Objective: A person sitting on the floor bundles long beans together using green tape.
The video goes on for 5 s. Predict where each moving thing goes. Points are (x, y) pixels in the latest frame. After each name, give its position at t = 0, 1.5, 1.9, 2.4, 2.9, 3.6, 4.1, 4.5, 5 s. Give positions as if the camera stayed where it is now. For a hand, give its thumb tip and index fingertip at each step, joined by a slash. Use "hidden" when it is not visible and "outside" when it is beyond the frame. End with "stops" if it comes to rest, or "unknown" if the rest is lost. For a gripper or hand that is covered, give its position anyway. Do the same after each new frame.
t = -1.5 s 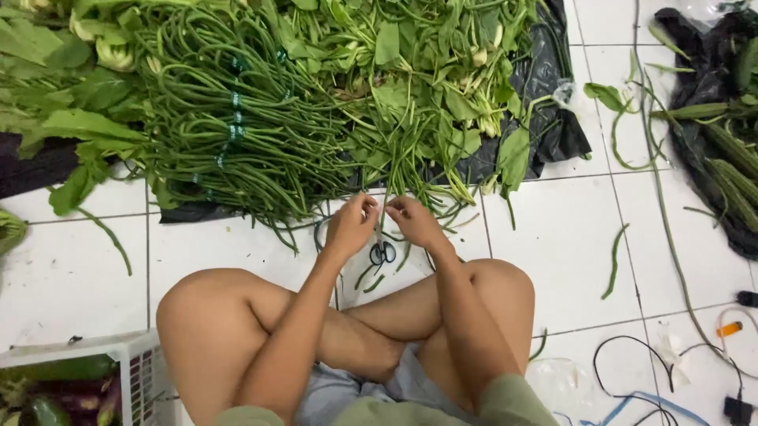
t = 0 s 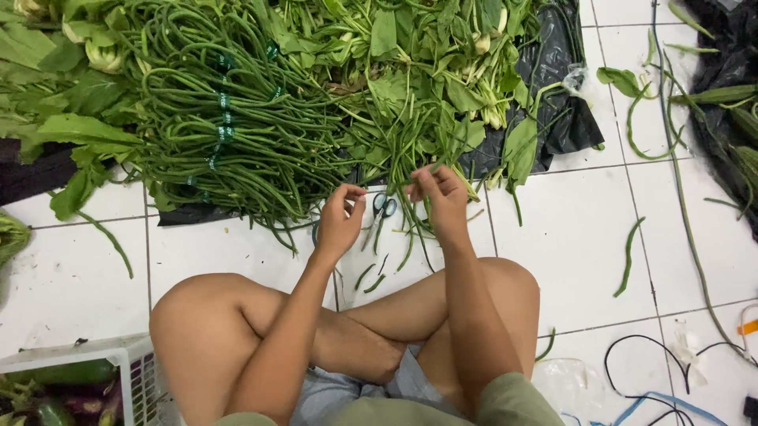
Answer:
bunch of long beans: hidden (342, 170) (340, 167) (360, 179) (365, 187) (315, 153) (324, 151) (324, 153) (300, 153)
left hand: (362, 198)/(365, 194) (336, 174)/(347, 169) (333, 171)/(344, 163) (355, 181)/(362, 180) (365, 189)/(361, 186) (310, 165)/(324, 181) (321, 166)/(332, 179) (320, 168)/(333, 176) (325, 187)/(316, 167)
right hand: (422, 171)/(415, 176) (402, 164)/(397, 157) (397, 171)/(398, 163) (376, 181)/(383, 158) (386, 190)/(382, 188) (417, 179)/(430, 173) (406, 176)/(408, 177) (423, 156)/(421, 139) (421, 191)/(414, 182)

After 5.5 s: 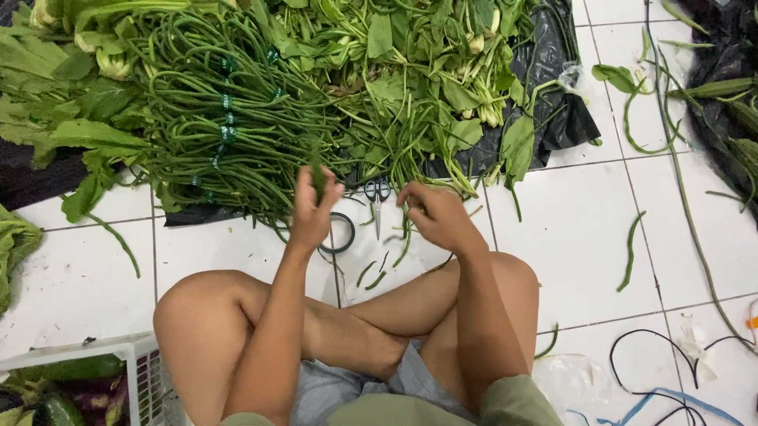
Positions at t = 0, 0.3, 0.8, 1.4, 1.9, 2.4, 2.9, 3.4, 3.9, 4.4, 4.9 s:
bunch of long beans: (316, 169) (371, 190) (341, 163) (334, 161) (324, 161) (345, 170) (347, 177) (303, 160) (296, 160) (292, 154) (278, 151)
left hand: (340, 184)/(333, 175) (375, 201)/(380, 199) (344, 180)/(351, 178) (342, 178)/(348, 182) (329, 172)/(336, 176) (346, 182)/(358, 171) (336, 172)/(352, 186) (296, 167)/(320, 173) (292, 165)/(313, 170) (292, 165)/(312, 171) (269, 159)/(296, 165)
right hand: (416, 211)/(402, 203) (393, 189)/(387, 180) (390, 193)/(397, 189) (408, 168)/(401, 165) (426, 167)/(418, 165) (387, 203)/(381, 210) (395, 168)/(394, 164) (395, 207)/(399, 199) (410, 173)/(409, 168) (486, 159)/(478, 144) (448, 196)/(436, 189)

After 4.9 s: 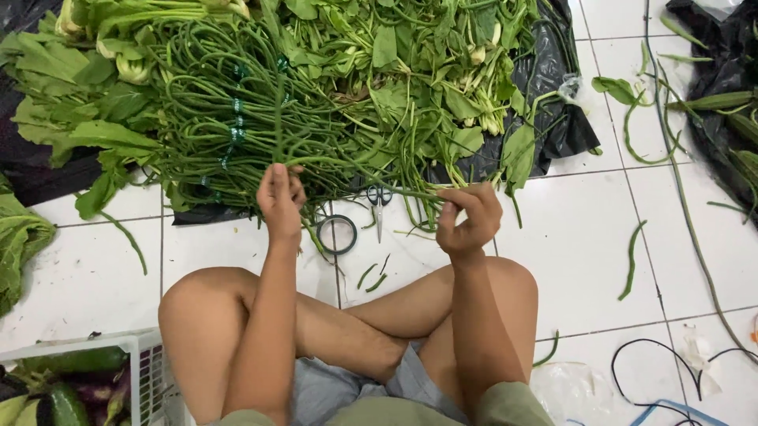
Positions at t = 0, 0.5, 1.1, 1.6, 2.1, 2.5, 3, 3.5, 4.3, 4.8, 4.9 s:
bunch of long beans: (284, 157) (354, 187) (368, 188) (371, 182) (383, 197) (385, 195) (361, 175) (369, 195) (383, 212) stops
left hand: (275, 165)/(301, 171) (341, 182)/(358, 202) (349, 184)/(362, 205) (336, 185)/(357, 209) (352, 195)/(370, 219) (359, 191)/(374, 216) (314, 173)/(333, 200) (333, 184)/(351, 211) (360, 216)/(365, 233) (371, 234)/(383, 226) (373, 240)/(380, 230)
right hand: (448, 200)/(437, 193) (397, 208)/(390, 206) (381, 203)/(396, 165) (400, 192)/(404, 166) (417, 193)/(398, 183) (411, 189)/(400, 169) (404, 195)/(399, 176) (389, 197)/(415, 140) (390, 193)/(420, 147) (404, 203)/(430, 153) (405, 203)/(418, 156)

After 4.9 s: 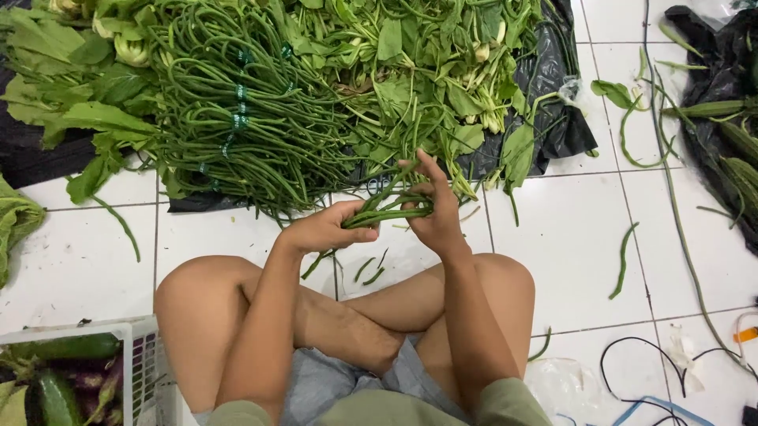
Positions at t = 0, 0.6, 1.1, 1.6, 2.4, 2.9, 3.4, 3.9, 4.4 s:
bunch of long beans: (386, 209) (384, 197) (383, 191) (376, 177) (365, 152) (371, 159) (374, 184) (379, 186) (384, 177)
left hand: (375, 234)/(382, 225) (377, 209)/(377, 206) (375, 197)/(369, 203) (368, 182)/(362, 195) (338, 163)/(349, 177) (358, 171)/(353, 162) (364, 171)/(354, 167) (374, 186)/(362, 167) (375, 223)/(370, 194)
right hand: (408, 199)/(425, 151) (404, 194)/(409, 163) (401, 192)/(392, 184) (394, 191)/(394, 181) (386, 180)/(383, 196) (376, 184)/(368, 181) (355, 210)/(355, 197) (366, 195)/(359, 191) (361, 191)/(355, 171)

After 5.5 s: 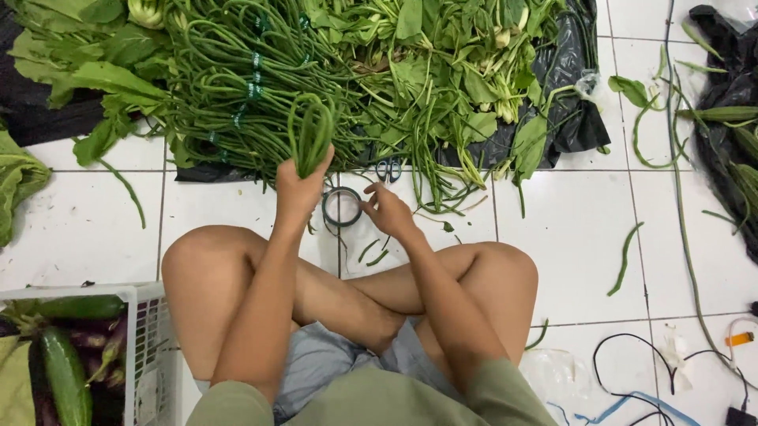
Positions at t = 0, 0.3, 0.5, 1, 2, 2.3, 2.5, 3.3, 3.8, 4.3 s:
bunch of long beans: (309, 142) (301, 139) (289, 139) (310, 138) (385, 176) (391, 180) (394, 183) (371, 161) (368, 163) (371, 169)
roll of green tape: (342, 206) (343, 209) (357, 194) (450, 157) (413, 171) (415, 177) (413, 178) (393, 191) (378, 214) (371, 203)
left hand: (323, 139)/(324, 171) (312, 140)/(319, 172) (303, 141)/(315, 165) (316, 151)/(321, 152) (384, 187)/(385, 194) (378, 195)/(378, 204) (379, 192)/(376, 205) (378, 180)/(358, 169) (360, 189)/(343, 166) (361, 193)/(348, 171)
right hand: (361, 206)/(368, 194) (361, 211)/(366, 197) (376, 196)/(380, 183) (459, 162)/(465, 147) (420, 169)/(410, 163) (409, 168)/(408, 175) (411, 167)/(409, 174) (403, 174)/(402, 175) (385, 208)/(386, 208) (380, 196)/(377, 196)

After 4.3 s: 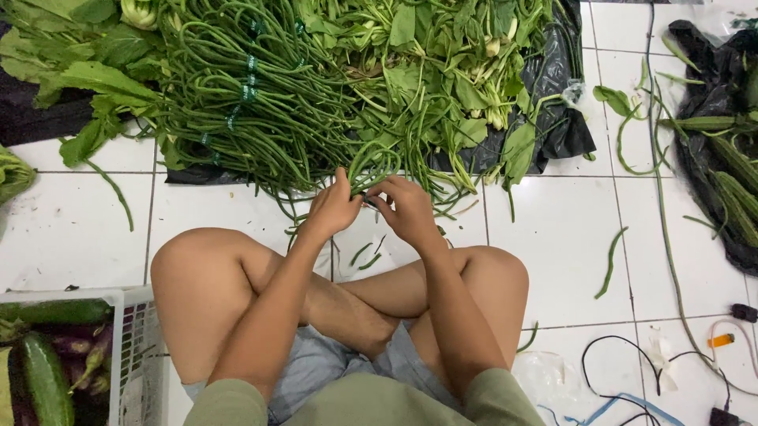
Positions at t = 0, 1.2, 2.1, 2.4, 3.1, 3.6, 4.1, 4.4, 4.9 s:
bunch of long beans: (365, 172) (383, 171) (384, 167) (387, 168) (385, 175) (396, 212) (399, 235) (402, 245) (387, 224)
roll of green tape: (371, 201) (387, 214) (378, 209) (379, 210) (376, 215) (375, 230) (393, 195) (403, 194) (401, 177)
left hand: (355, 195)/(341, 173) (375, 196)/(369, 176) (374, 186)/(364, 172) (377, 180)/(378, 173) (374, 183)/(382, 181) (386, 215)/(393, 207) (389, 236)/(396, 225) (389, 247)/(398, 237) (384, 232)/(378, 212)
right hand: (374, 198)/(372, 197) (386, 190)/(381, 188) (429, 163)/(432, 169) (380, 203)/(373, 197) (384, 202)/(376, 196) (386, 206)/(377, 201) (390, 192)/(384, 186) (405, 183)/(395, 180) (404, 161)/(392, 152)

